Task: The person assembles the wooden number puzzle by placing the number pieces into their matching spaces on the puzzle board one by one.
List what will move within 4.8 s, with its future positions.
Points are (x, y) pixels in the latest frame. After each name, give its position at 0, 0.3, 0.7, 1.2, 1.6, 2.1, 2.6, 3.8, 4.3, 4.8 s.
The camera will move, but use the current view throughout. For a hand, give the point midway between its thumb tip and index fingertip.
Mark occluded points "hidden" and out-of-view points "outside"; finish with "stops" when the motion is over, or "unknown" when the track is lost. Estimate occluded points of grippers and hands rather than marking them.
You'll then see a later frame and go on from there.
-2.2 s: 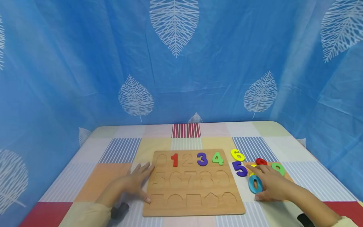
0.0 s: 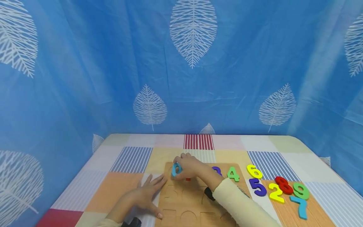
yellow number 6 piece: (255, 172) (255, 172) (255, 172) (255, 172) (255, 172) (255, 172) (255, 172) (254, 168) (253, 166) (249, 161)
right hand: (175, 172) (171, 176) (171, 176) (171, 175) (177, 172) (216, 171) (245, 160) (255, 171) (253, 168) (249, 161)

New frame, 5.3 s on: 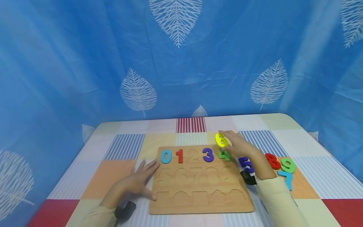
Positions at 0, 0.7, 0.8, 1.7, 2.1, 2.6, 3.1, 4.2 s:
yellow number 6 piece: (221, 140) (200, 141) (199, 142) (186, 159) (183, 164) (181, 172) (180, 174) (181, 175)
right hand: (223, 140) (201, 141) (200, 142) (184, 158) (181, 164) (178, 171) (179, 175) (181, 177)

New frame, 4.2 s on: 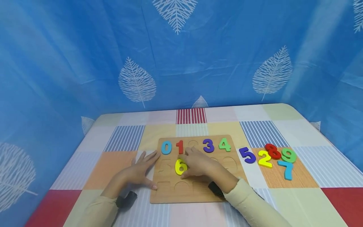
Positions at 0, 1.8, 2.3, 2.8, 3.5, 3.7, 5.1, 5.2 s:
yellow number 2 piece: (265, 159) (263, 157) (263, 157) (258, 151) (216, 135) (207, 135) (191, 145) (191, 145)
right hand: (181, 168) (265, 160) (264, 160) (258, 154) (217, 137) (208, 136) (192, 148) (192, 148)

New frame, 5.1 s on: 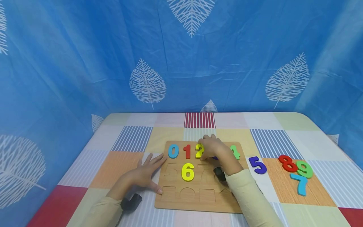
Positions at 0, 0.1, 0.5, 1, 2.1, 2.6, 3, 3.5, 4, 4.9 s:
purple number 5 piece: (258, 165) (258, 165) (258, 165) (258, 165) (258, 165) (259, 165) (258, 163) (245, 155) (215, 152) (171, 164)
right hand: (201, 153) (201, 153) (201, 154) (203, 154) (257, 155) (258, 166) (256, 164) (245, 155) (215, 152) (172, 166)

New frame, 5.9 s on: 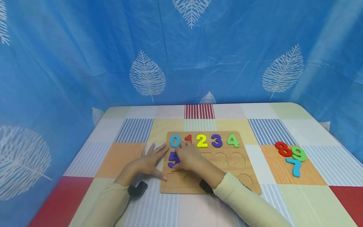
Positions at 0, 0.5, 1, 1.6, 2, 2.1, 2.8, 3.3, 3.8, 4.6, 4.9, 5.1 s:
red number 8 piece: (284, 149) (284, 149) (284, 149) (284, 149) (284, 149) (284, 149) (284, 149) (283, 146) (281, 144) (244, 145) (235, 148) (229, 152)
right hand: (175, 161) (175, 160) (173, 159) (201, 154) (242, 143) (253, 141) (284, 147) (282, 148) (278, 145) (243, 147) (234, 150) (228, 152)

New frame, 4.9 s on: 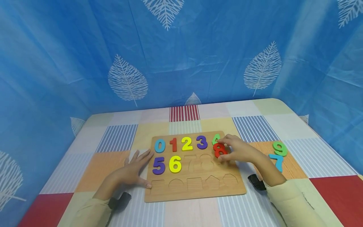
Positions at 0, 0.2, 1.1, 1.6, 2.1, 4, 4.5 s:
red number 8 piece: (220, 150) (215, 154) (211, 160) (206, 161) stops
green number 9 piece: (280, 149) (280, 149) (280, 149) (280, 149) (280, 149) (280, 148) (247, 150)
right hand: (219, 151) (214, 154) (210, 161) (205, 163) (206, 163) (279, 150) (246, 151)

